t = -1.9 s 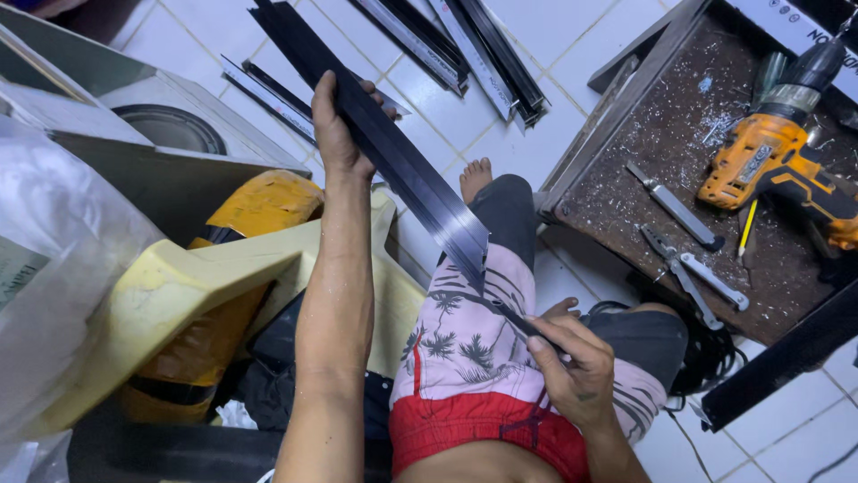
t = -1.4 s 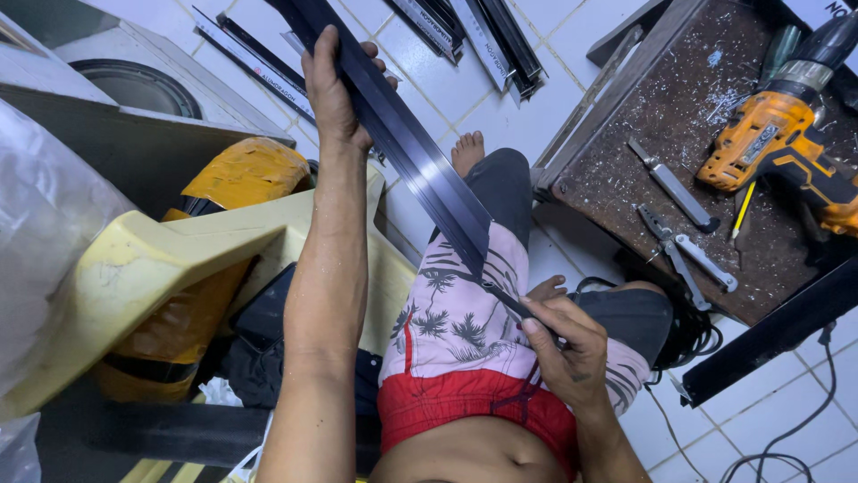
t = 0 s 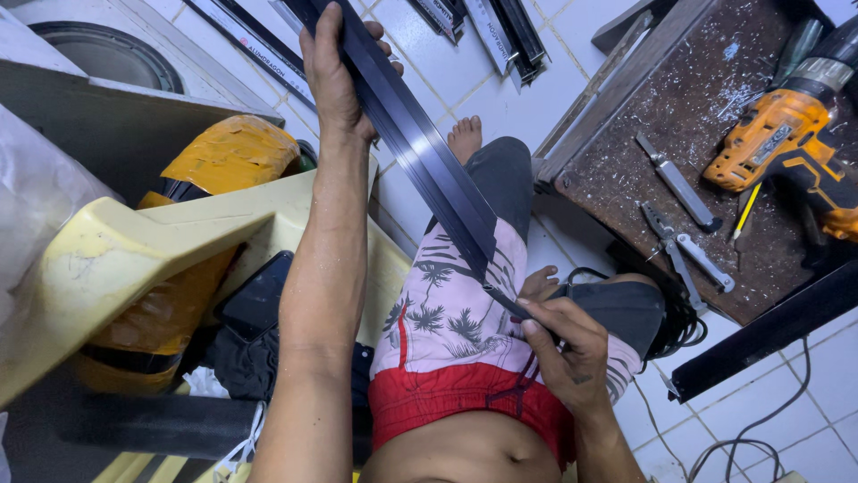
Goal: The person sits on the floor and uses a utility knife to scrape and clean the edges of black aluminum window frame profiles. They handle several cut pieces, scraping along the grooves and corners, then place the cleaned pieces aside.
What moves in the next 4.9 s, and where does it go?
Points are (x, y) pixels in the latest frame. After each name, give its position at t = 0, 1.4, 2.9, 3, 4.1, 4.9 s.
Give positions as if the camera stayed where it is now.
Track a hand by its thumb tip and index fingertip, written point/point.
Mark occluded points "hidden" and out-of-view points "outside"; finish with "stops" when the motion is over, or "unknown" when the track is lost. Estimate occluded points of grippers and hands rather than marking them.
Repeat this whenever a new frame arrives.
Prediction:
long black aluminum frame profile: (387, 101) (396, 113) (409, 103) (408, 104) (438, 93) (426, 52)
black rubber seal strip: (526, 317) (532, 313) (532, 310) (533, 309) (515, 296) (515, 270)
left hand: (330, 8)/(339, 12) (350, 40)/(351, 34) (405, 120)/(410, 96) (399, 122)/(407, 97) (422, 104)/(416, 68) (427, 88)/(409, 52)
right hand: (527, 321)/(522, 300) (525, 311)/(521, 290) (527, 309)/(529, 292) (528, 308)/(531, 293) (518, 296)/(525, 294) (526, 295)/(529, 285)

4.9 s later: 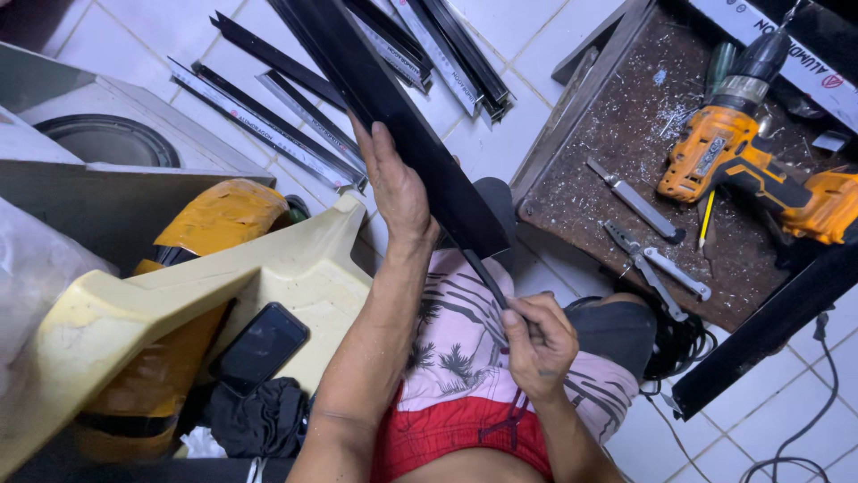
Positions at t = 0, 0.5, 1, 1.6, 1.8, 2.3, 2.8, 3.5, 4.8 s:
long black aluminum frame profile: (381, 102) (381, 49) (330, 109) (328, 52) (360, 58) (333, 130) (233, 133) (176, 19) (321, 100)
black rubber seal strip: (493, 288) (507, 281) (451, 299) (476, 277) (480, 285) (437, 307) (482, 308) (432, 268) (463, 265)
left hand: (384, 133)/(368, 103) (409, 141)/(400, 102) (379, 162)/(370, 140) (362, 153)/(390, 124) (427, 179)/(388, 142) (313, 149)/(369, 140) (160, 130)/(246, 115) (257, 106)/(330, 91) (320, 149)/(322, 97)
right hand: (508, 312)/(509, 302) (519, 312)/(519, 297) (463, 322)/(467, 305) (499, 307)/(503, 295) (491, 306)/(494, 300) (529, 324)/(531, 319) (667, 362)/(657, 361) (606, 416)/(606, 377) (495, 296)/(494, 289)

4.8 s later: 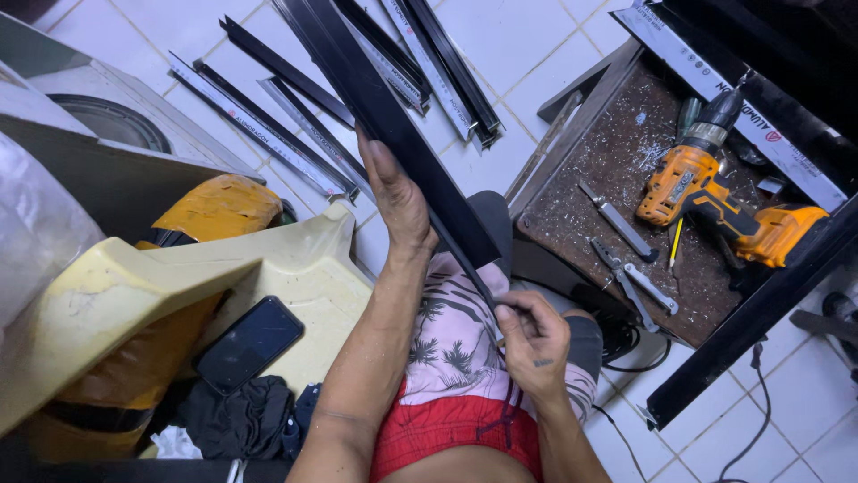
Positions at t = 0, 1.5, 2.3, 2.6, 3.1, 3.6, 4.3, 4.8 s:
long black aluminum frame profile: (373, 107) (478, 59) (587, 25) (608, 102) (432, 63) (427, 77) (448, 86) (465, 92)
black rubber seal strip: (472, 275) (507, 245) (561, 234) (543, 301) (509, 256) (502, 257) (500, 267) (507, 269)
left hand: (372, 149)/(366, 106) (474, 192)/(477, 140) (532, 251)/(545, 184) (571, 232)/(546, 183) (450, 97)/(438, 68) (439, 118)/(440, 94) (467, 157)/(465, 127) (482, 158)/(504, 150)
right hand: (501, 306)/(500, 299) (528, 283)/(549, 292) (579, 221)/(617, 236) (662, 236)/(687, 248) (533, 313)/(539, 300) (518, 292)/(523, 282) (521, 313)/(526, 300) (521, 315)/(531, 304)

